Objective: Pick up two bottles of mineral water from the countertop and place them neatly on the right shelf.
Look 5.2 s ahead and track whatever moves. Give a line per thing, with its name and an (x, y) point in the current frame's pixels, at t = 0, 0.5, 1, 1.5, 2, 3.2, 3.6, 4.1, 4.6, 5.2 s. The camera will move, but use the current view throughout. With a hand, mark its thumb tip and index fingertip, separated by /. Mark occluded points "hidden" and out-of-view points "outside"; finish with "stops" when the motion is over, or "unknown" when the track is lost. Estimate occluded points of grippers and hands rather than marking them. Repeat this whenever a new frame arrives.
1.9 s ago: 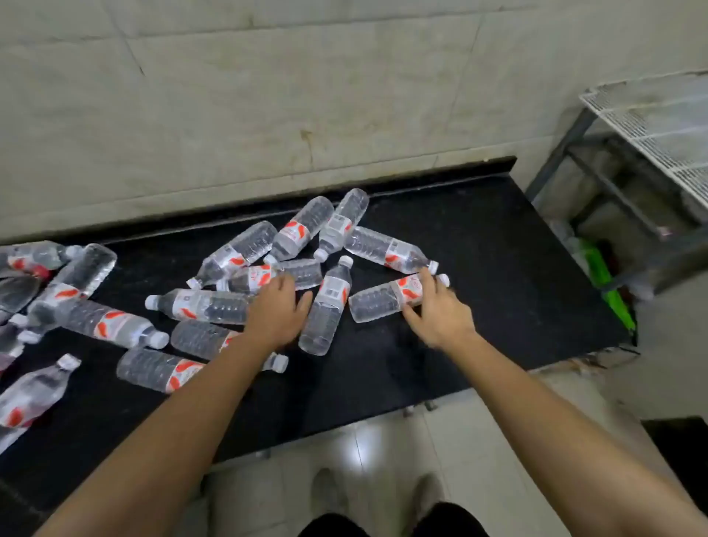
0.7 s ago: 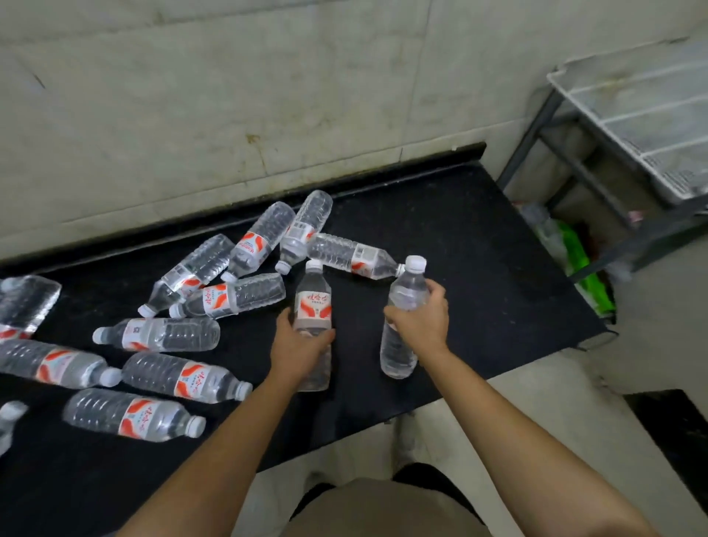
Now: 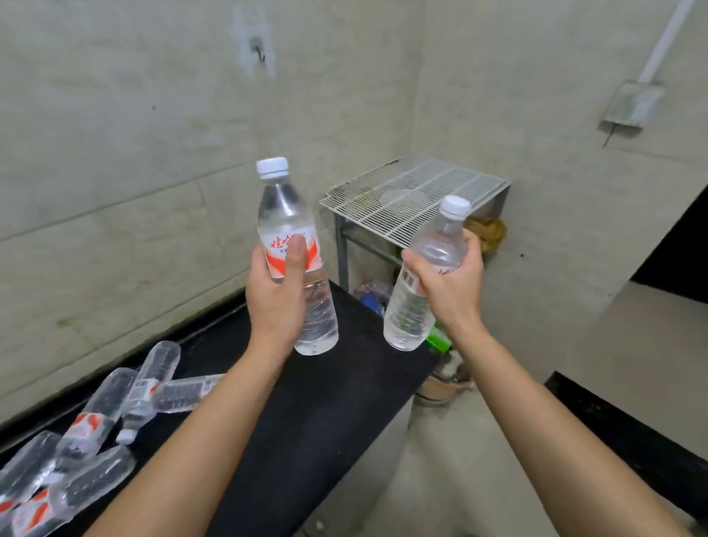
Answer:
clear water bottle with red-white label: (297, 258) (453, 177) (390, 140) (353, 151) (348, 150) (341, 155) stops
clear water bottle with red-white label: (426, 276) (554, 181) (475, 136) (412, 139) (371, 138) (360, 143) stops
clear water bottle with red-white label: (73, 494) (73, 494) (73, 494) (73, 494) (73, 494) (73, 494) (73, 494) (73, 494) (73, 494) (53, 509)
clear water bottle with red-white label: (188, 393) (188, 393) (188, 393) (188, 393) (188, 393) (188, 393) (188, 393) (188, 393) (188, 393) (204, 398)
left hand: (296, 235)/(295, 240) (464, 156)/(442, 166) (401, 124)/(382, 136) (363, 145)/(348, 144) (359, 148)/(341, 142) (347, 174)/(322, 170) (351, 236)/(314, 238) (260, 504)/outside (147, 511)/(83, 534) (132, 445)/(100, 452)
right hand: (404, 252)/(441, 232) (533, 159)/(549, 149) (461, 121)/(464, 116) (402, 128)/(408, 125) (365, 137)/(362, 128) (368, 151)/(361, 132) (348, 209)/(329, 182) (277, 363)/(241, 329) (225, 405)/(205, 370) (236, 407)/(240, 381)

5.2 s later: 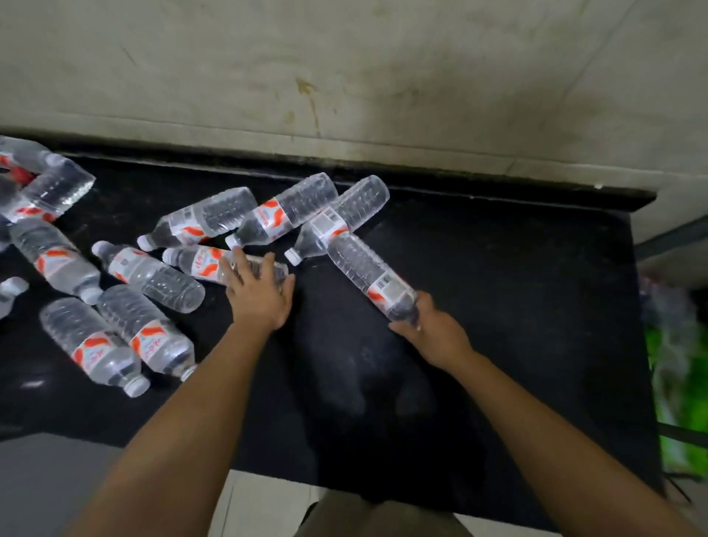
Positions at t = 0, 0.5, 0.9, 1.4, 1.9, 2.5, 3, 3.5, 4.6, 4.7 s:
clear water bottle with red-white label: (225, 266) (254, 320) (257, 340) (257, 346) (346, 452) hidden hidden outside outside outside
clear water bottle with red-white label: (373, 278) (380, 296) (370, 330) (395, 354) outside hidden hidden outside outside outside
left hand: (292, 274)/(270, 253) (283, 392)/(276, 378) (265, 341)/(234, 321) (265, 349)/(251, 359) outside/(332, 413) unknown
right hand: (390, 325)/(414, 293) (379, 270)/(397, 268) (328, 348)/(369, 311) (376, 325)/(403, 323) outside/(583, 492) unknown

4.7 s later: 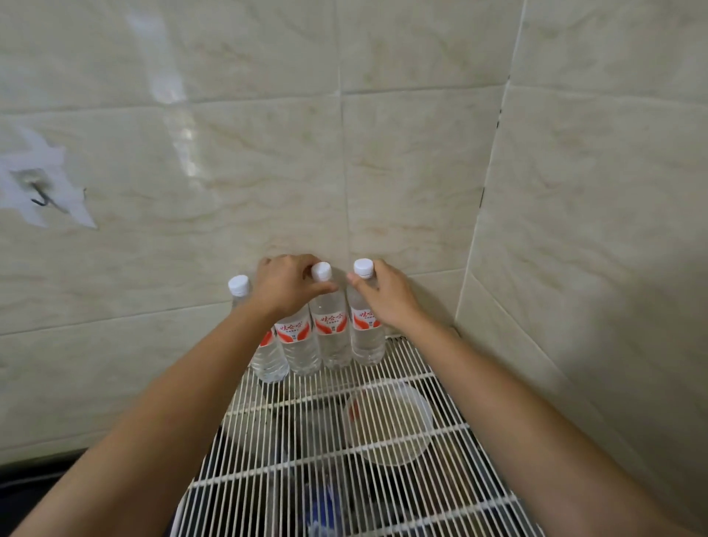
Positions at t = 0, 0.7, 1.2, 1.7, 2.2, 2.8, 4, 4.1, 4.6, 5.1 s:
left hand: (338, 282)/(322, 271) (251, 287)/(229, 254) outside unknown
right hand: (350, 273)/(364, 275) (350, 272)/(369, 228) (111, 517)/(127, 420) outside outside outside outside outside outside outside

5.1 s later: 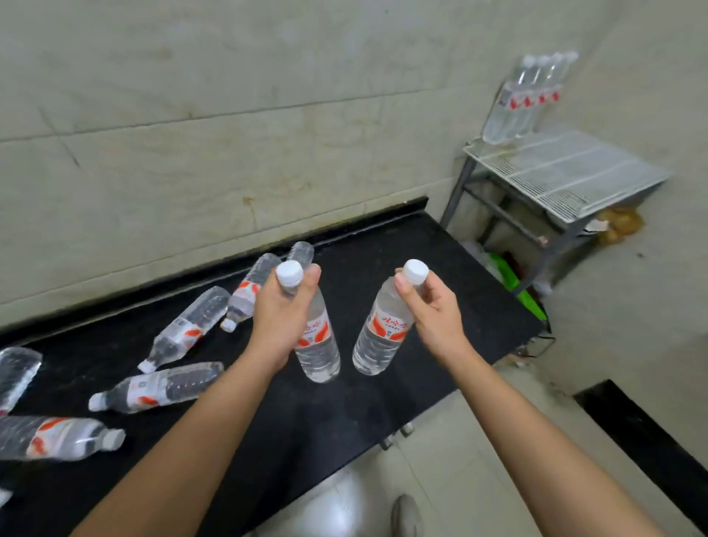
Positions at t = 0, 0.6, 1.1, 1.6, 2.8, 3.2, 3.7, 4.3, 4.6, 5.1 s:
clear water bottle with red-white label: (310, 323) (699, 272) (683, 167) (596, 114) (534, 106) (535, 103) (561, 93) hidden hidden hidden
clear water bottle with red-white label: (388, 320) outside outside (652, 121) (547, 105) (543, 106) (578, 89) hidden hidden hidden
left hand: (316, 268)/(314, 277) outside/(683, 219) outside/(687, 125) (607, 82)/(592, 86) (534, 140)/(522, 133) (533, 136)/(518, 131) (538, 139)/(509, 133) (589, 342)/(539, 358) outside outside
right hand: (396, 279)/(394, 279) outside outside (653, 90)/(647, 102) (543, 130)/(536, 118) (539, 136)/(538, 121) (538, 133)/(534, 104) (505, 273)/(483, 222) (482, 416)/(439, 361) (229, 523)/(174, 484)

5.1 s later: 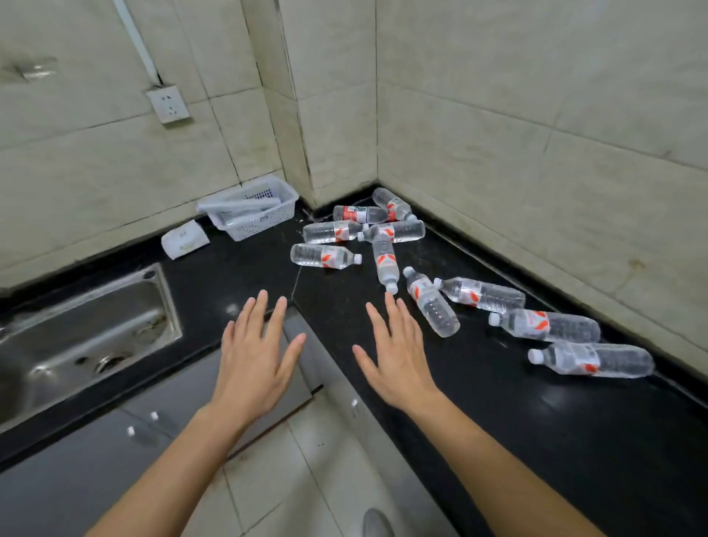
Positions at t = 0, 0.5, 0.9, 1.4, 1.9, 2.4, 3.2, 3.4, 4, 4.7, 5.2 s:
clear water bottle with red-white label: (324, 257) (324, 257) (326, 253) (331, 273) (332, 278) (328, 288) (370, 235) (395, 240) outside hidden hidden
clear water bottle with red-white label: (385, 261) (385, 261) (385, 261) (384, 263) (388, 255) (392, 257) (407, 261) (419, 271) outside hidden hidden
left hand: (300, 331)/(279, 297) (328, 250)/(319, 230) (334, 240)/(335, 234) (332, 277)/(330, 267) (337, 280)/(328, 273) (337, 282)/(328, 287) (379, 237)/(387, 234) (409, 229)/(425, 244) outside unknown
right hand: (358, 343)/(373, 303) (374, 275)/(393, 255) (374, 279)/(398, 271) (380, 290)/(402, 280) (395, 264)/(400, 259) (384, 245)/(408, 245) (435, 233)/(443, 256) (458, 241)/(466, 265) outside unknown

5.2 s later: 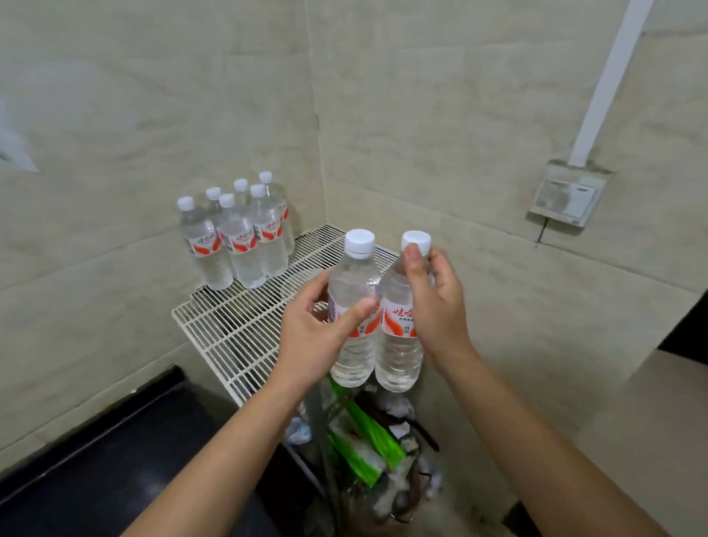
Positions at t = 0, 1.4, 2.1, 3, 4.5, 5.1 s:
clear water bottle with red-white label: (354, 309) (219, 237) (215, 245) (227, 245) hidden hidden
clear water bottle with red-white label: (404, 312) (290, 203) (288, 214) (298, 224) hidden hidden
left hand: (373, 300)/(353, 270) (226, 257)/(208, 256) (241, 282)/(222, 281) outside outside outside
right hand: (407, 246)/(397, 256) (285, 192)/(297, 182) (289, 263)/(300, 226) (147, 451)/(110, 391) outside outside

